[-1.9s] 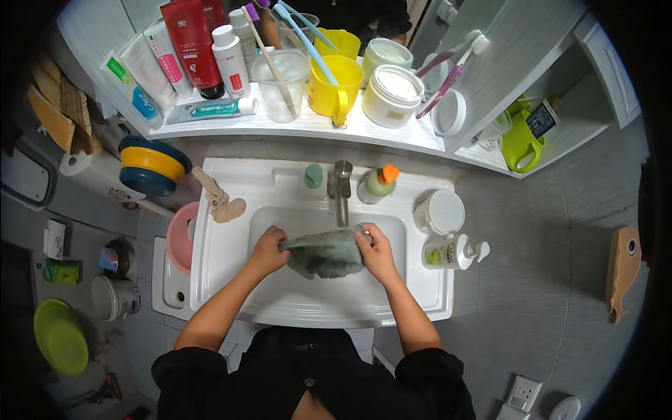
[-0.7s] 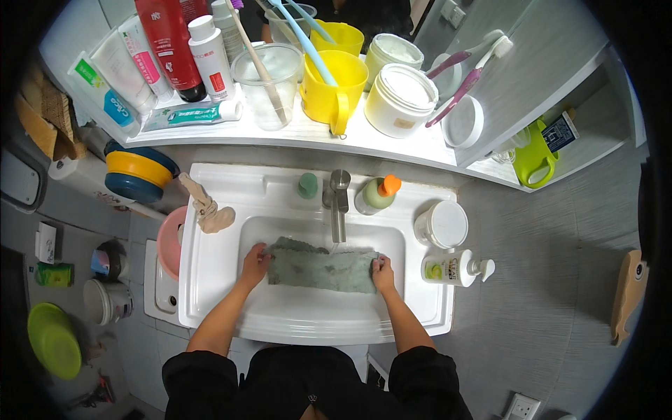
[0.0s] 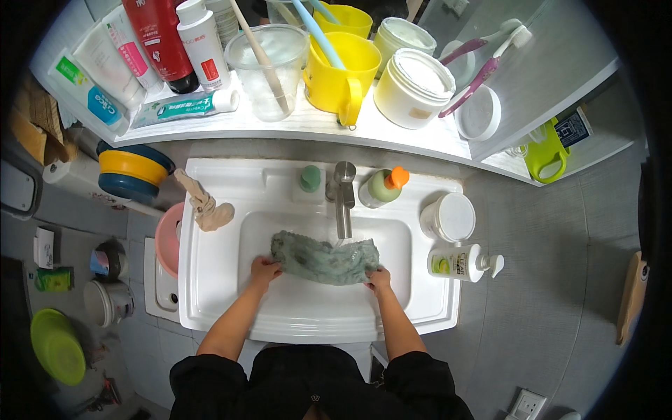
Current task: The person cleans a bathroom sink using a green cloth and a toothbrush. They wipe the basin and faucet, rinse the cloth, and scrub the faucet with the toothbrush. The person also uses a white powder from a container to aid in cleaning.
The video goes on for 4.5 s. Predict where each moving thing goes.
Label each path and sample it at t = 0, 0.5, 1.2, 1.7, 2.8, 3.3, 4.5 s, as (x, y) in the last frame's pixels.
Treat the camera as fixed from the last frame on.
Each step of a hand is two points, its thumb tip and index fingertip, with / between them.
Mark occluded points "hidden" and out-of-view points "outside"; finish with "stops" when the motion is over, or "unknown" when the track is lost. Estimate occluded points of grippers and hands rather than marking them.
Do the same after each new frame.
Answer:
green cloth: (324, 260) (325, 253) (311, 257) (309, 261) (312, 262) (310, 266) (295, 276)
left hand: (278, 261)/(275, 262) (264, 246)/(263, 243) (303, 278)/(304, 261) (304, 280)/(299, 255) (335, 264)/(335, 264) (334, 260)/(331, 258) (322, 258)/(317, 258)
right hand: (364, 269)/(367, 267) (382, 257)/(381, 256) (310, 266)/(311, 262) (325, 264)/(328, 261) (287, 288)/(286, 282) (314, 303)/(306, 297) (407, 95)/(416, 82)

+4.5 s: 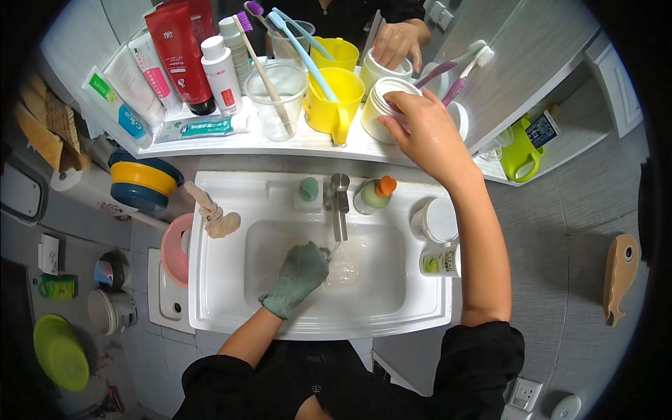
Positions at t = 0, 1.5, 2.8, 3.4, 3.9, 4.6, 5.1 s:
green cloth: (297, 277) (286, 275) (275, 292) (276, 295) (286, 291) (275, 295) (276, 291)
left hand: (322, 260)/(317, 261) (315, 271)/(313, 259) (299, 279)/(303, 264) (301, 281)/(304, 271) (317, 281)/(315, 263) (301, 286)/(298, 274) (299, 280)/(296, 266)
right hand: (386, 117)/(393, 105) (285, 294)/(286, 284) (396, 125)/(397, 104) (401, 103)/(402, 91) (331, 264)/(321, 259) (309, 308)/(288, 289) (311, 302)/(293, 284)

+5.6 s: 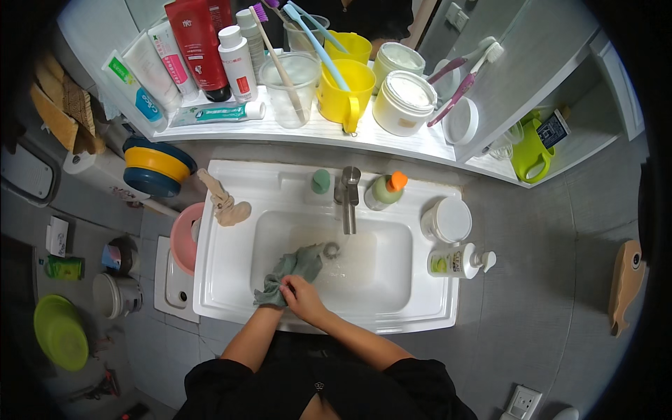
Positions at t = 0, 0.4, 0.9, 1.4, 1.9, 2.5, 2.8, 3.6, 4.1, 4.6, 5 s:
green cloth: (292, 272) (290, 274) (277, 285) (270, 281) (275, 275) (283, 288) (279, 285) (270, 290) (271, 290) (254, 291) (257, 292)
left hand: (313, 271)/(313, 259) (310, 274)/(311, 262) (310, 276)/(311, 262) (305, 264)/(312, 243) (317, 266)/(316, 255) (318, 272)/(314, 256) (293, 265)/(300, 258) (294, 281)/(297, 268) (299, 284)/(303, 270) (245, 285)/(244, 271) (236, 281)/(247, 281)
right hand: (280, 288)/(283, 283) (272, 299)/(272, 290) (366, 234)/(364, 221) (411, 118)/(406, 96) (421, 98)/(421, 85) (308, 282)/(295, 264) (308, 292)/(291, 272) (356, 190)/(352, 192) (303, 260)/(305, 268) (292, 247)/(292, 248) (293, 245)/(293, 246)

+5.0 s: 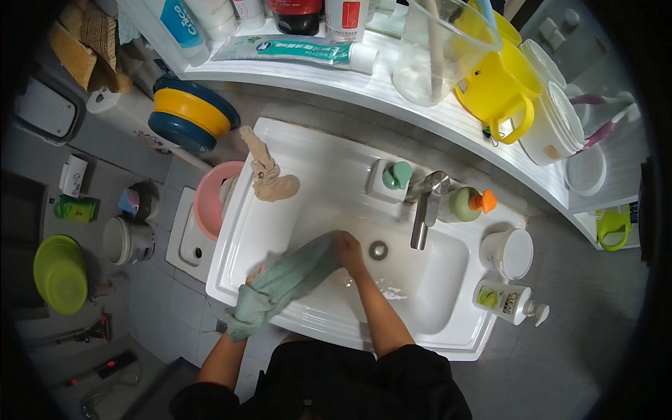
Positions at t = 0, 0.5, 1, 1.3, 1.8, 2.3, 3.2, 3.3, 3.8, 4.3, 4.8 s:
green cloth: (284, 282) (294, 273) (289, 277) (292, 273) (285, 283) (290, 278) (299, 272) (312, 274) (337, 248) (321, 250) (319, 270)
left hand: (264, 268)/(275, 269) (270, 279)/(270, 271) (286, 292)/(284, 286) (281, 288)/(280, 282) (277, 284)/(274, 281) (276, 286)/(273, 282) (280, 271)/(277, 268) (303, 261)/(297, 249) (326, 241)/(333, 236) (304, 240)/(307, 230) (302, 248)/(307, 247)
right hand: (336, 235)/(335, 235) (316, 254)/(320, 253) (302, 266)/(302, 263) (309, 257)/(310, 256) (303, 269)/(303, 266) (309, 277)/(311, 277) (337, 241)/(337, 244) (339, 244)/(338, 245) (345, 282)/(344, 265) (351, 255)/(353, 260) (348, 289)/(353, 286)

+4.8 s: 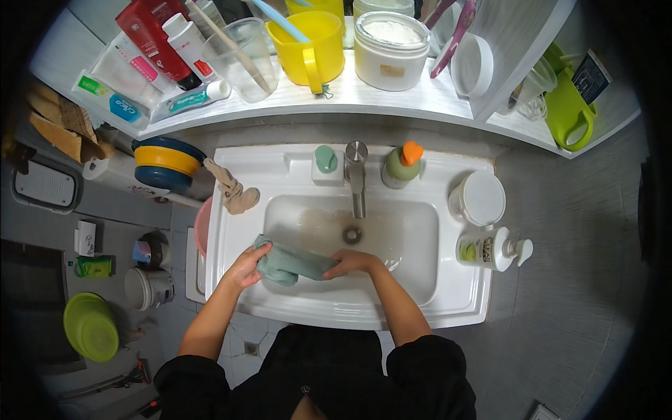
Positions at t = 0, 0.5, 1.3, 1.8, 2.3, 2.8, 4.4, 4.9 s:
green cloth: (292, 262) (304, 252) (316, 265) (316, 265) (304, 266) (299, 274) (337, 268) (322, 280)
left hand: (269, 244)/(276, 244) (280, 251)/(282, 245) (303, 253)/(322, 256) (307, 230)/(344, 236) (288, 229)/(331, 233) (290, 234)/(327, 235) (334, 247)/(339, 248) (337, 253)/(345, 254)
right hand: (324, 274)/(333, 273) (335, 245)/(330, 240) (294, 289)/(292, 275) (402, 65)/(398, 36) (401, 50)/(401, 43) (328, 269)/(313, 249) (335, 255)/(333, 250) (325, 248)/(327, 248)

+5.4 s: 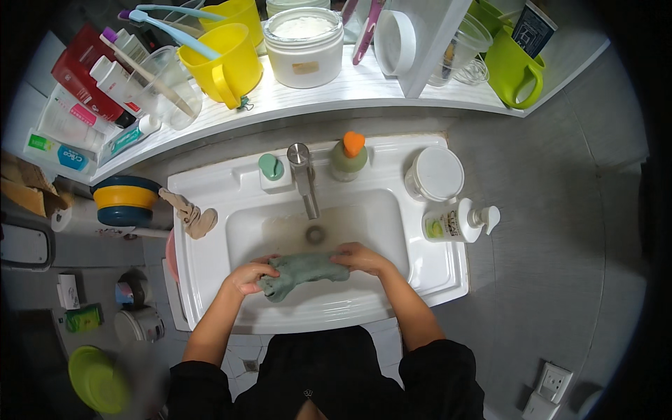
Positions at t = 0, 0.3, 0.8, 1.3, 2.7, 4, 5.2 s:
green cloth: (301, 272) (305, 264) (282, 261) (245, 250) (260, 275) (251, 282) (263, 283)
left hand: (279, 266)/(286, 259) (274, 261)/(274, 256) (268, 257)/(281, 254) (221, 247)/(235, 249) (274, 265)/(280, 263) (280, 258)/(285, 246) (290, 268)/(293, 257)
right hand: (332, 259)/(333, 258) (333, 250)/(330, 246) (312, 254)/(305, 245) (269, 279)/(263, 259) (224, 315)/(217, 309) (309, 34)/(304, 21) (316, 256)/(295, 237)

